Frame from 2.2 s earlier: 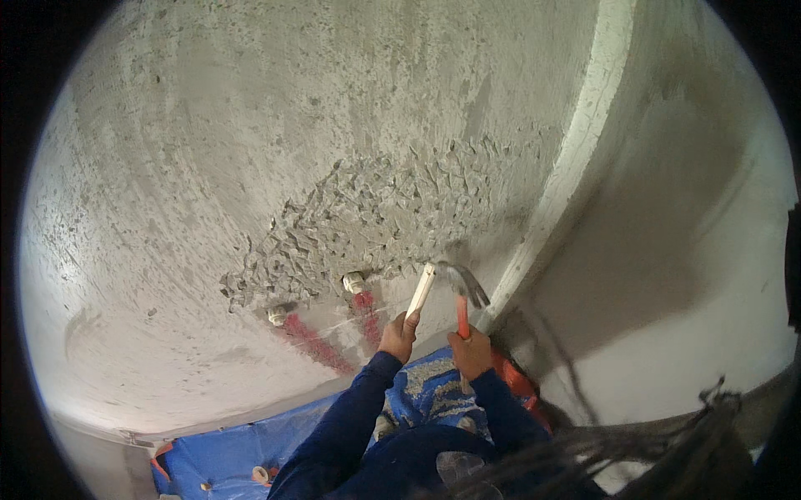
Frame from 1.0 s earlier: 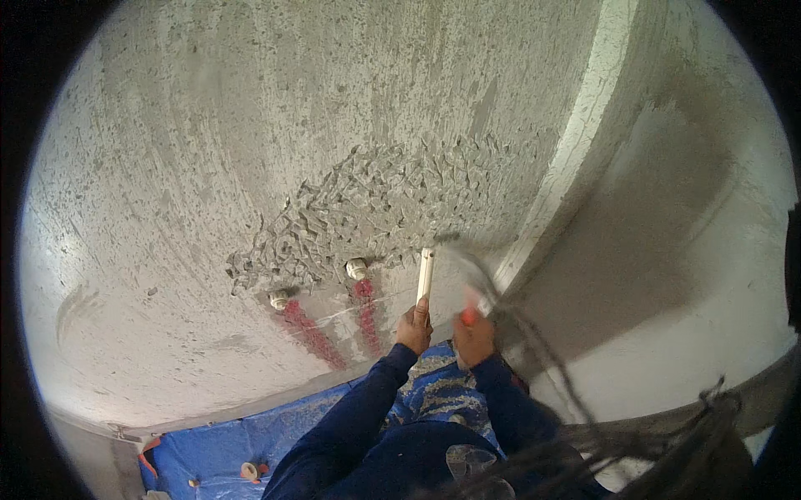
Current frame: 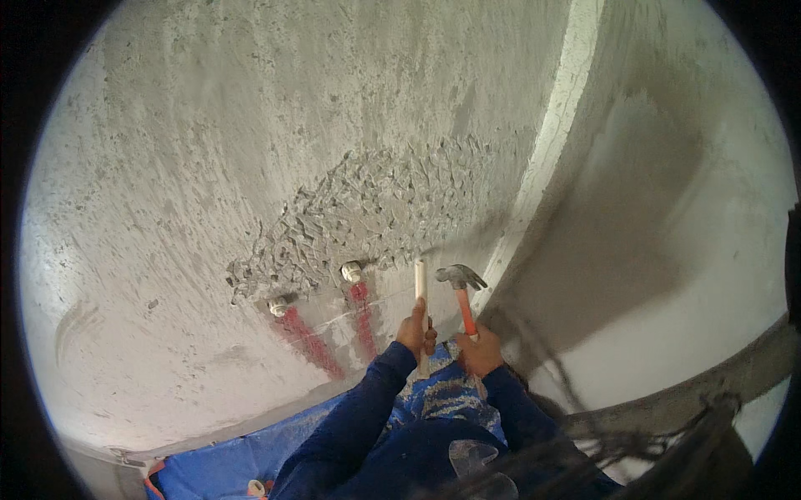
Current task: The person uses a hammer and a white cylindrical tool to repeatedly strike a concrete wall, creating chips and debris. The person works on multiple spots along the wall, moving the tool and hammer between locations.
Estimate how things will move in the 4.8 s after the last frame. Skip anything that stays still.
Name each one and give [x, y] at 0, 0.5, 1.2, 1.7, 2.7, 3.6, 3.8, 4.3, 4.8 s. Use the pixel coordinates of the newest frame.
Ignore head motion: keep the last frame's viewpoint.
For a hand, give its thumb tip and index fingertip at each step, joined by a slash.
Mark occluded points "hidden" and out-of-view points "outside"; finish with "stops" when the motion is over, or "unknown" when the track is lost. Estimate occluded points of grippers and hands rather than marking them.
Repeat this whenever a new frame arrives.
claw hammer with orange handle: [467, 315] [511, 308] [507, 330] [486, 325] [455, 307] [514, 313] [466, 299] [505, 299] [465, 296]
white cylindrical tool: [422, 294] [427, 275] [419, 274] [413, 275] [416, 279] [418, 274] [417, 276] [421, 277] [425, 276]
left hand: [417, 302]/[427, 325] [432, 291]/[415, 300] [421, 293]/[401, 300] [408, 297]/[404, 295] [422, 297]/[405, 304] [423, 292]/[401, 301] [420, 294]/[398, 303] [427, 294]/[407, 308] [432, 294]/[412, 308]
right hand: [457, 333]/[464, 335] [481, 334]/[484, 334] [465, 322]/[467, 323] [456, 317]/[461, 319] [441, 331]/[449, 326] [474, 311]/[475, 315] [450, 316]/[455, 319] [470, 311]/[476, 313] [457, 313]/[464, 313]

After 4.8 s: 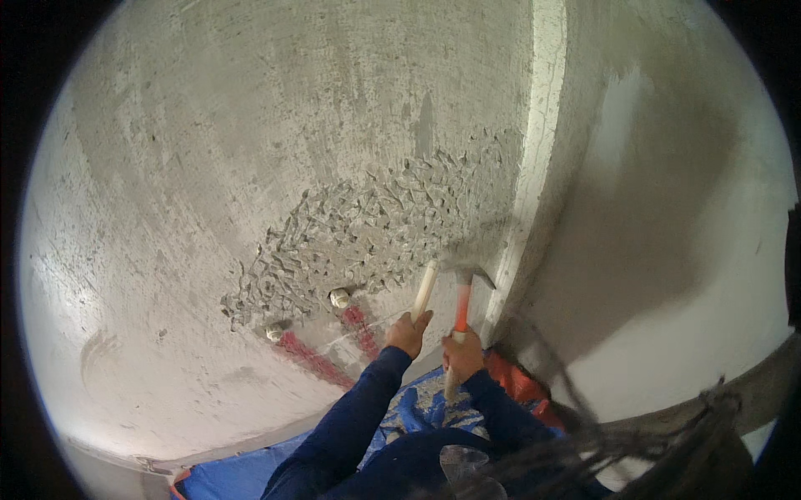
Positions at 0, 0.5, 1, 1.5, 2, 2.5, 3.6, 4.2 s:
claw hammer with orange handle: [462, 315] [434, 323] [505, 309] [512, 302] [514, 307] [456, 334] [424, 336] [468, 327]
white cylindrical tool: [423, 295] [430, 299] [431, 291] [431, 293] [422, 299] [381, 314] stops
left hand: [430, 313]/[413, 326] [441, 328]/[431, 317] [433, 324]/[430, 313] [427, 308]/[424, 329] [422, 311]/[420, 332] [386, 333]/[388, 348] [383, 331]/[391, 355] [385, 329]/[398, 354]
right hand: [454, 332]/[461, 332] [431, 352]/[442, 341] [473, 331]/[479, 331] [481, 323]/[487, 323] [482, 325]/[487, 327] [441, 358]/[448, 354] [425, 344]/[431, 345] [436, 336]/[437, 341]

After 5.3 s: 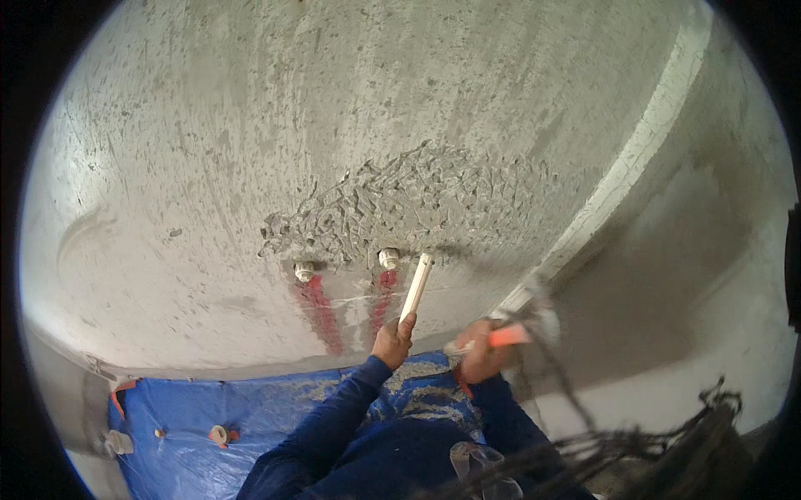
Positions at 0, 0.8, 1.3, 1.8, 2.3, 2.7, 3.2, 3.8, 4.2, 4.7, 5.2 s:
claw hammer with orange handle: [507, 336] [473, 321] [449, 323] [453, 324] [487, 346] [476, 335] [422, 343] [398, 363] [392, 363] [419, 374] [483, 341]
white cylindrical tool: [414, 292] [422, 291] [409, 294] [408, 295] [411, 296] [412, 297] [391, 315] [355, 316] [349, 317] [394, 315] [422, 294]
left hand: [413, 313]/[407, 337] [424, 309]/[424, 337] [407, 316]/[398, 336] [401, 313]/[393, 335] [403, 314]/[398, 338] [405, 316]/[401, 343] [418, 332]/[424, 337] [396, 351]/[392, 347] [391, 353]/[388, 352] [415, 354]/[413, 352] [422, 318]/[410, 324]
right hand: [471, 323]/[465, 331] [458, 333]/[458, 344] [439, 330]/[443, 335] [441, 336]/[444, 335] [448, 336]/[449, 337] [447, 333]/[454, 336] [442, 364]/[455, 353] [515, 475]/[503, 429] [469, 493]/[468, 436] [404, 388]/[414, 388] [466, 362]/[471, 364]

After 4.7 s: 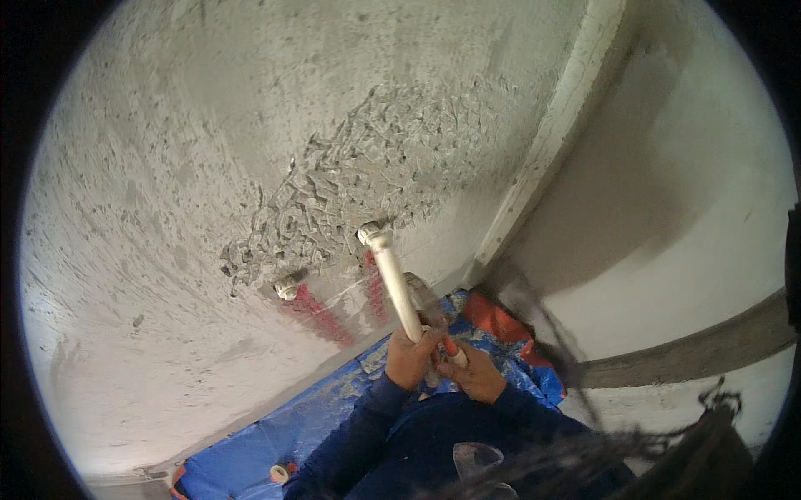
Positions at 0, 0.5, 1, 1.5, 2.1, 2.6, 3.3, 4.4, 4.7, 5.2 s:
claw hammer with orange handle: [447, 343] [498, 285] [464, 264] [465, 272] [477, 284] [518, 254] [464, 261] [503, 286] [473, 267] [485, 269]
white cylindrical tool: [399, 295] [414, 260] [409, 259] [402, 265] [403, 267] [401, 257] [405, 258] [397, 269] [395, 271] [419, 261]
left hand: [438, 326]/[434, 324] [425, 284]/[414, 294] [422, 279]/[419, 295] [407, 285]/[402, 303] [408, 286]/[398, 300] [410, 280]/[401, 297] [419, 280]/[407, 295] [402, 287]/[396, 303] [398, 290]/[397, 309] [424, 281]/[417, 296]
right hand: [439, 363]/[447, 357] [490, 312]/[494, 312] [459, 284]/[467, 291] [456, 298]/[461, 296] [464, 291]/[470, 291] [498, 266]/[494, 272] [459, 275]/[459, 279] [463, 283]/[462, 282] [465, 279]/[467, 274] [478, 288]/[480, 292]

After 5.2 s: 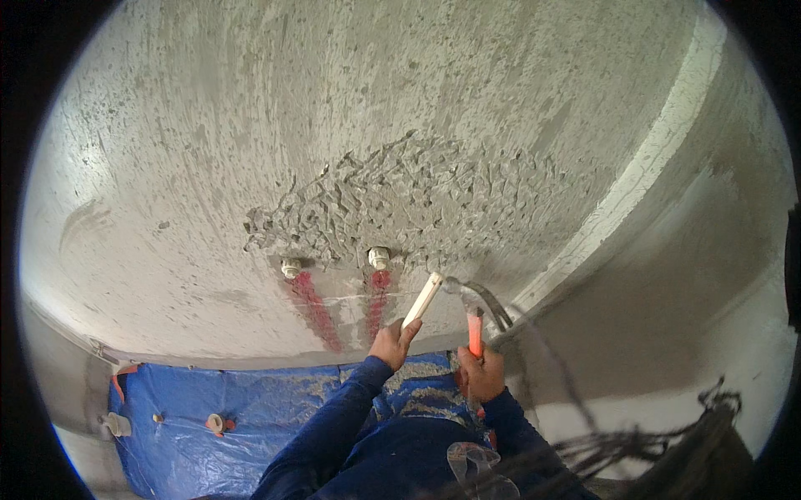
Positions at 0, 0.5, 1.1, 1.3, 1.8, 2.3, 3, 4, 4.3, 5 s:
claw hammer with orange handle: [476, 336] [458, 338] [496, 355] [463, 327] [492, 336] [458, 327] [481, 334] [468, 331] [465, 333] [478, 350]
left hand: [416, 321]/[406, 333] [410, 312]/[399, 326] [408, 315]/[398, 332] [406, 314]/[396, 332] [408, 314]/[396, 335] [408, 312]/[401, 337] [429, 318]/[412, 332] [426, 309]/[405, 311] [425, 309]/[407, 319] [421, 309]/[401, 321]
right hand: [461, 350]/[463, 355] [445, 344]/[455, 341] [463, 335]/[474, 328] [454, 337]/[458, 341] [466, 333]/[464, 345] [463, 329]/[468, 332] [462, 345]/[467, 348] [452, 346]/[459, 340] [450, 342]/[453, 341] [454, 338]/[460, 337]

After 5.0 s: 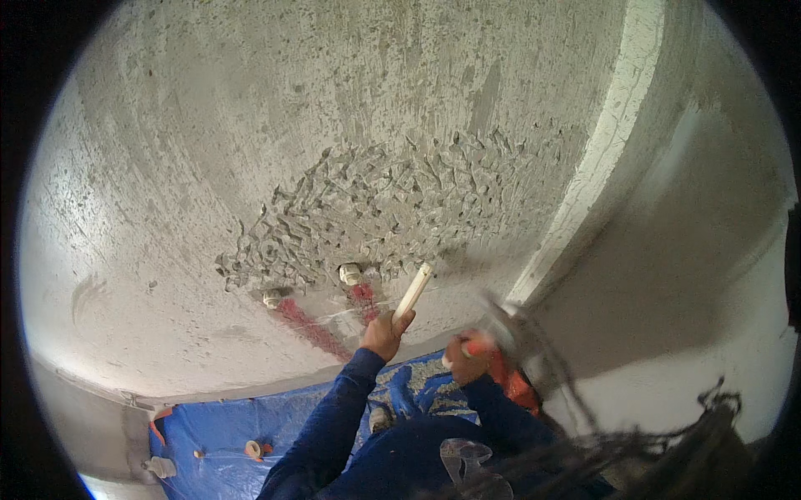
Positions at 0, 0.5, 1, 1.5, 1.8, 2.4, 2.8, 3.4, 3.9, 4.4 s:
claw hammer with orange handle: [476, 346] [464, 325] [500, 338] [459, 325] [491, 342] [472, 327] [407, 343] [370, 373] [342, 380] [358, 362]
white cylindrical tool: [412, 295] [412, 296] [412, 296] [413, 295] [415, 295] [414, 300] [404, 297] [400, 300] stops
left hand: [411, 313]/[397, 327] [412, 315]/[397, 330] [412, 313]/[401, 333] [419, 315]/[407, 330] [415, 315]/[406, 334] [416, 321]/[401, 324] [404, 312]/[411, 323] [394, 310]/[414, 327] [401, 326]/[418, 333] [399, 324]/[414, 329]
right hand: [449, 338]/[455, 335] [455, 342]/[458, 345] [454, 339]/[458, 343] [446, 347]/[452, 343] [453, 345]/[458, 343] [462, 351]/[467, 348] [419, 372]/[433, 347] [408, 362]/[430, 349] [380, 395]/[395, 366] [396, 383]/[408, 359]

